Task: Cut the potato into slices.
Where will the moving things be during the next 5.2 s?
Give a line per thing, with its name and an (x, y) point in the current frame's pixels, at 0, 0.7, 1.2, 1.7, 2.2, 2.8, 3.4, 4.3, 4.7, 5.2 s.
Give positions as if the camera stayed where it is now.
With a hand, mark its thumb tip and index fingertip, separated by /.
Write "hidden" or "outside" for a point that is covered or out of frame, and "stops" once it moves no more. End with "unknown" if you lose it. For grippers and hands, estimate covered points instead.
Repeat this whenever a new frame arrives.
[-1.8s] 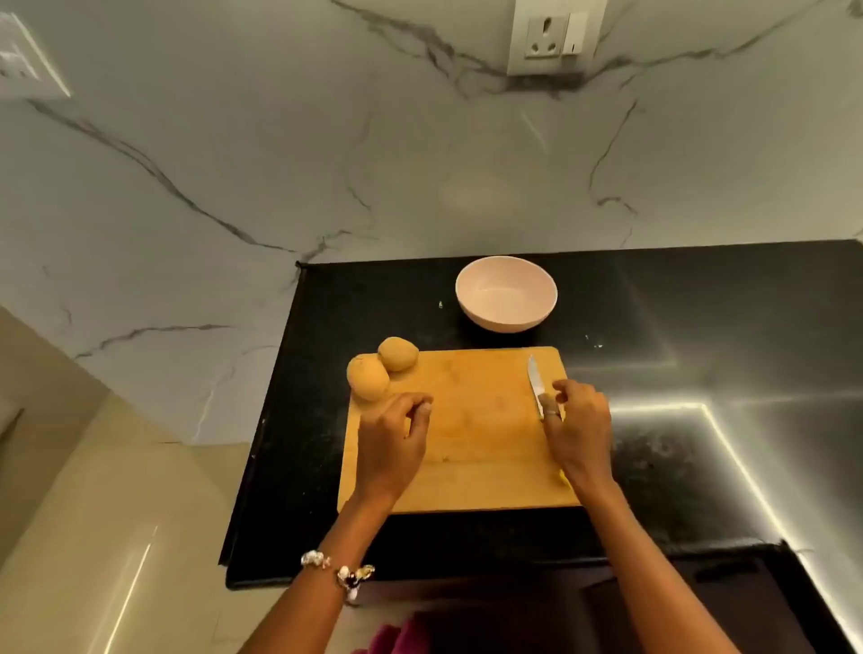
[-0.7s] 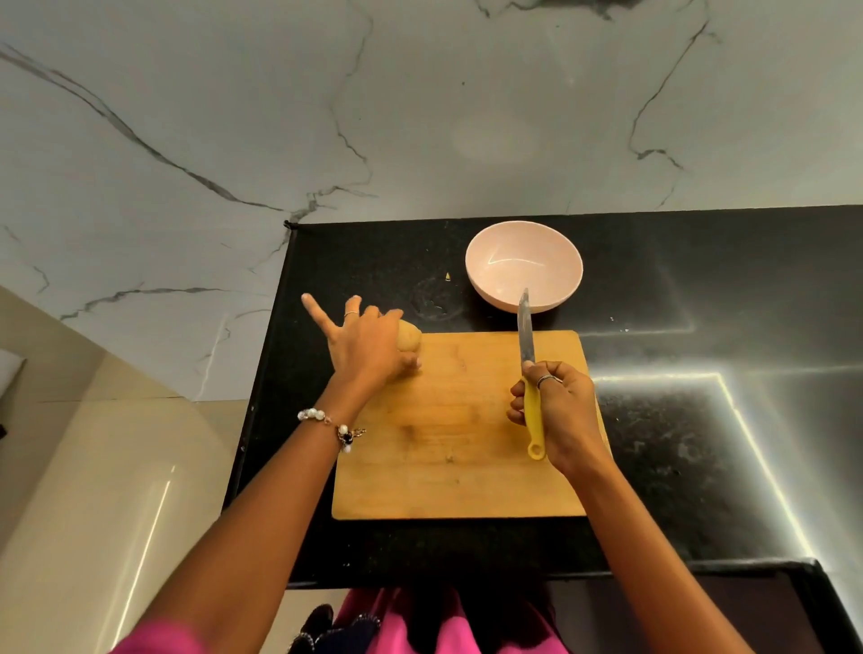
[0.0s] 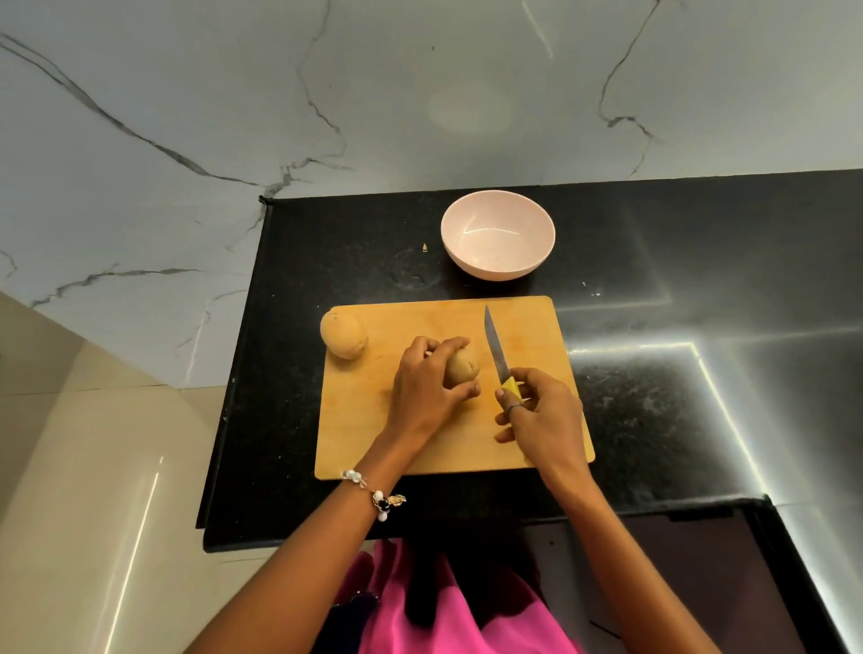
yellow-handled knife: (508, 380) (494, 408) (495, 404) (491, 398) (482, 388) (493, 423) (529, 382) (476, 380) (474, 391) (507, 399)
left hand: (480, 385)/(464, 335) (464, 387)/(463, 342) stops
right hand: (501, 389)/(506, 368) (489, 412)/(498, 389) (493, 407)/(498, 393) (493, 407)/(493, 405) (492, 399)/(483, 395) (501, 467)/(504, 441) (531, 384)/(532, 384) (488, 395)/(480, 390) (486, 405)/(480, 390) (518, 417)/(518, 381)

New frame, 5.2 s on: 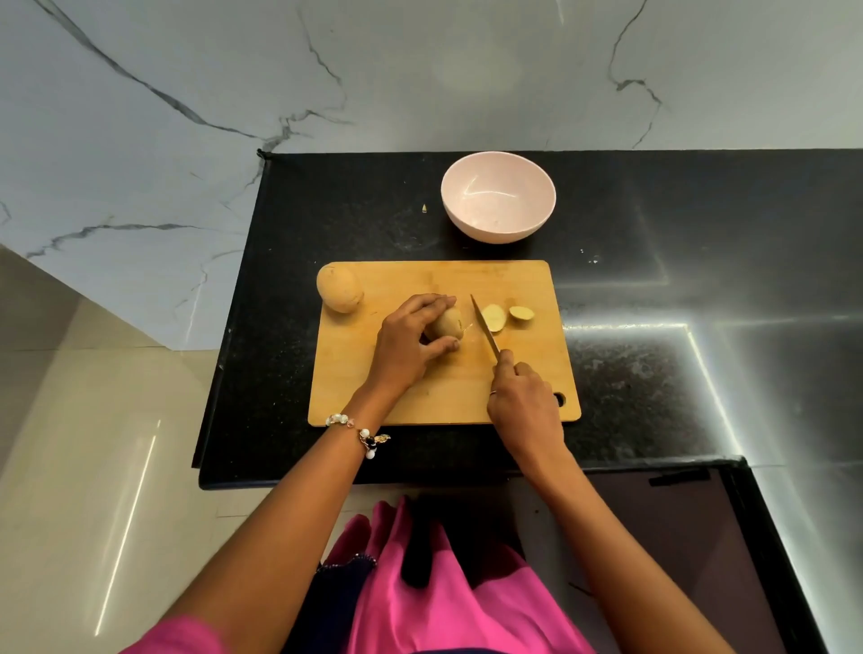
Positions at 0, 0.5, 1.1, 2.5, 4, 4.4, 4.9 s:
yellow-handled knife: (498, 355) (481, 351) (463, 333) (499, 344) (456, 343) (474, 372) (493, 345)
right hand: (508, 372)/(510, 339) (483, 354)/(481, 347) (476, 346)/(465, 337) (501, 348)/(500, 347) (468, 355)/(458, 339) (488, 434)/(490, 398) (494, 348)/(493, 338)

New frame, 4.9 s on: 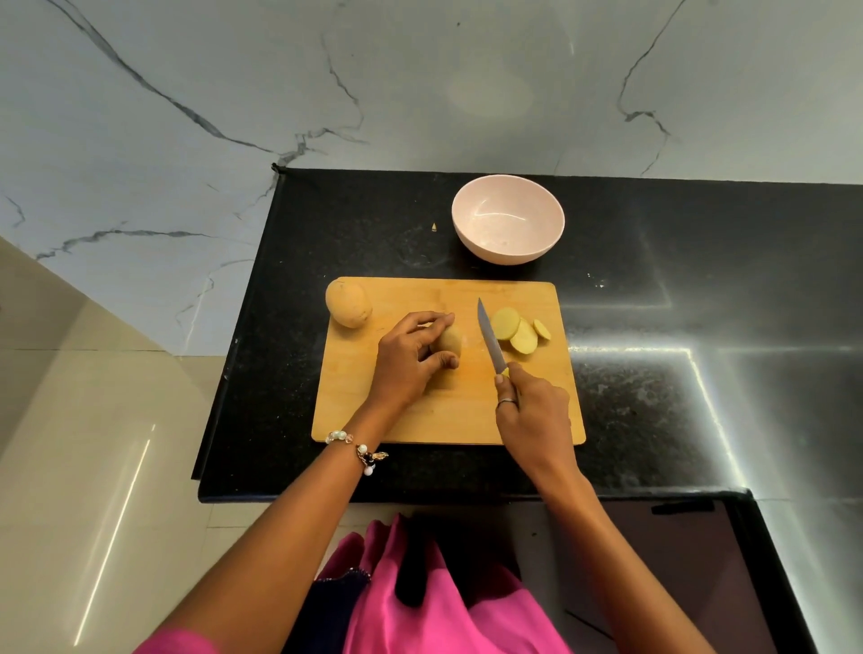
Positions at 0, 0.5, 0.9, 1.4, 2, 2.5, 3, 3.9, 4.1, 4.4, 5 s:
yellow-handled knife: (500, 367) (472, 364) (460, 349) (459, 366) (475, 381) (483, 364) (464, 365) (453, 348) (452, 351) (454, 370) (476, 375)
left hand: (456, 357)/(448, 313) (455, 353)/(444, 312) (446, 353)/(444, 314) (449, 354)/(442, 314) (454, 354)/(439, 315) (451, 352)/(439, 312) (450, 350)/(435, 313) (441, 350)/(435, 315) (440, 350)/(435, 315) (440, 351)/(435, 316) (454, 347)/(437, 313)
right hand: (502, 370)/(500, 360) (474, 374)/(473, 365) (467, 358)/(456, 354) (471, 384)/(460, 373) (489, 407)/(492, 371) (485, 370)/(484, 363) (471, 380)/(470, 362) (460, 359)/(446, 354) (457, 361)/(444, 352) (470, 388)/(458, 380) (490, 394)/(488, 358)

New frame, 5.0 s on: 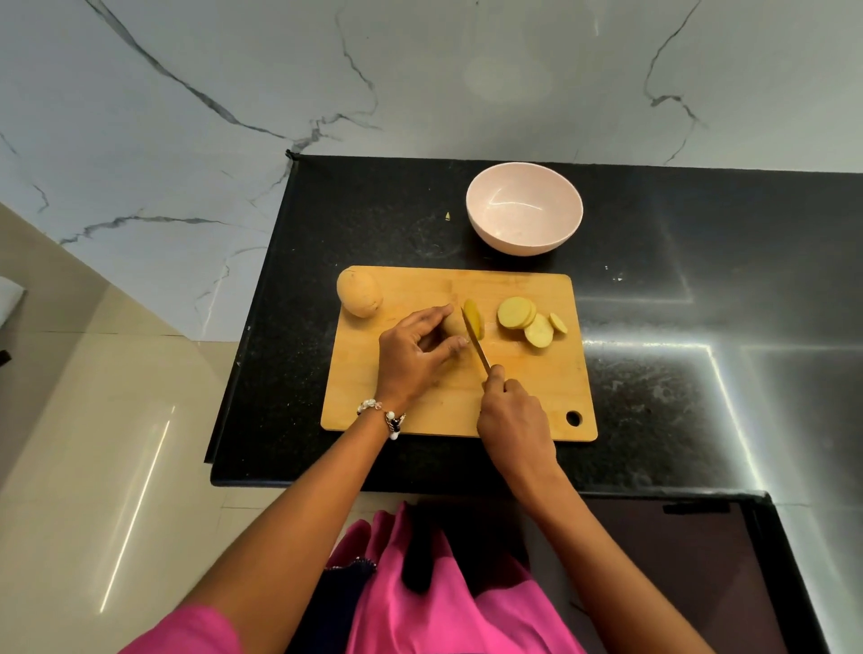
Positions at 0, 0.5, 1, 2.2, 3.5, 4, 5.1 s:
yellow-handled knife: (487, 368) (507, 358) (499, 356) (476, 349) (463, 356) (491, 347) (460, 330)
left hand: (465, 339)/(449, 305) (462, 341)/(454, 305) (441, 334)/(448, 302) (455, 336)/(444, 293) (454, 331)/(441, 295) stops
right hand: (500, 387)/(500, 351) (508, 359)/(496, 378) (498, 363)/(493, 381) (476, 353)/(475, 344) (481, 411)/(479, 384) (495, 356)/(499, 332) (470, 344)/(464, 336)

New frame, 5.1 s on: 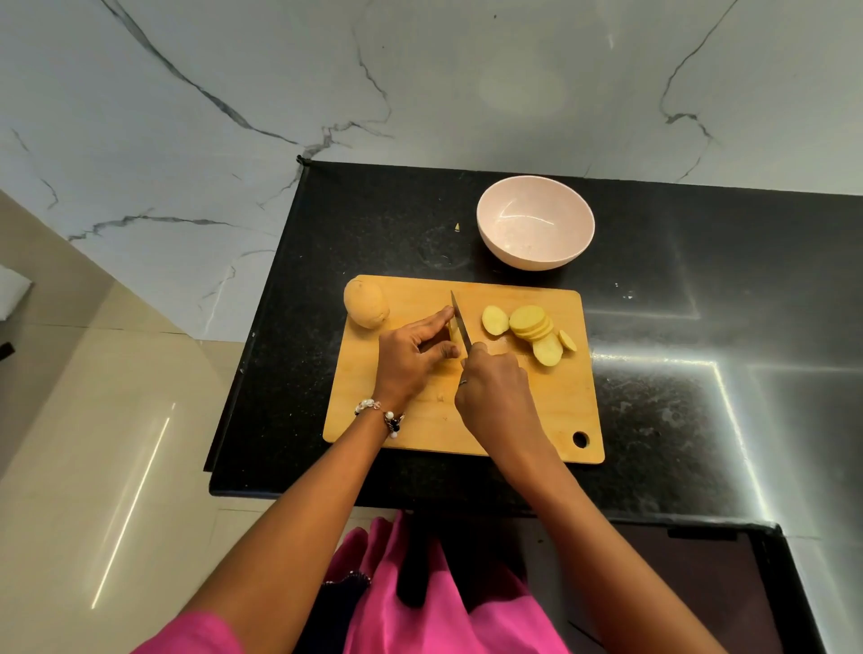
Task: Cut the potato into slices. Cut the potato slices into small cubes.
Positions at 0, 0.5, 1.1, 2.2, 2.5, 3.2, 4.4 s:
yellow-handled knife: (468, 347) (466, 347) (463, 347) (493, 387) (520, 370) (475, 377) (466, 370)
right hand: (478, 361)/(472, 353) (478, 359)/(467, 352) (472, 360)/(463, 348) (496, 401)/(500, 381) (522, 376)/(510, 386) (474, 392)/(481, 364) (477, 387)/(478, 355)

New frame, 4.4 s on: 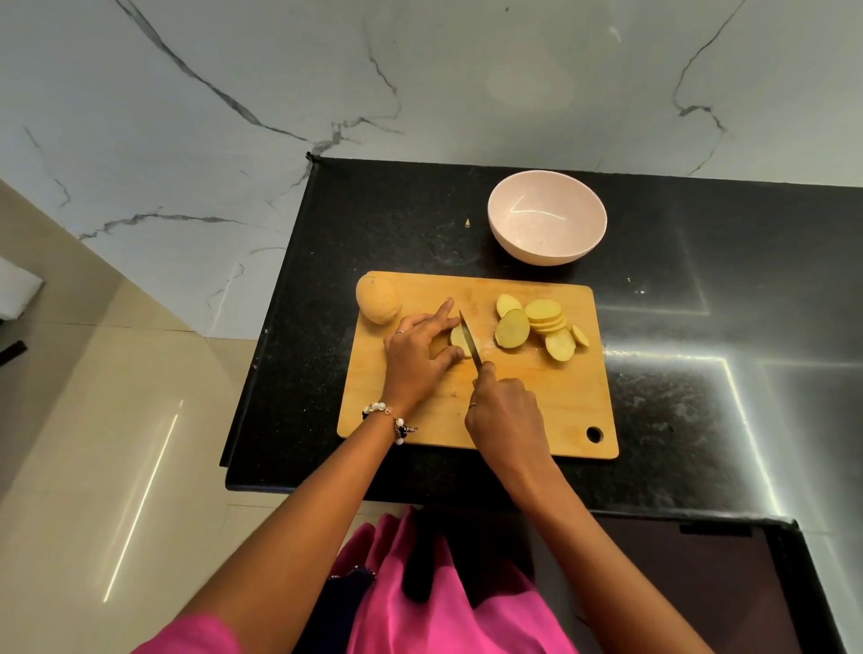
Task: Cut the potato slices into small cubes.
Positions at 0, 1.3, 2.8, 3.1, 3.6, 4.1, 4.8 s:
yellow-handled knife: (479, 365) (480, 401) (511, 372) (507, 370) (501, 372) (502, 362) (491, 364)
left hand: (463, 348)/(446, 296) (457, 343)/(439, 298) (479, 336)/(447, 318) (467, 338)/(450, 311) (483, 341)/(458, 308) (464, 340)/(472, 315) (468, 346)/(463, 315)
right hand: (491, 383)/(490, 350) (492, 430)/(491, 382) (514, 384)/(512, 376) (511, 379)/(508, 378) (502, 385)/(504, 356) (504, 378)/(506, 345) (492, 379)/(499, 346)

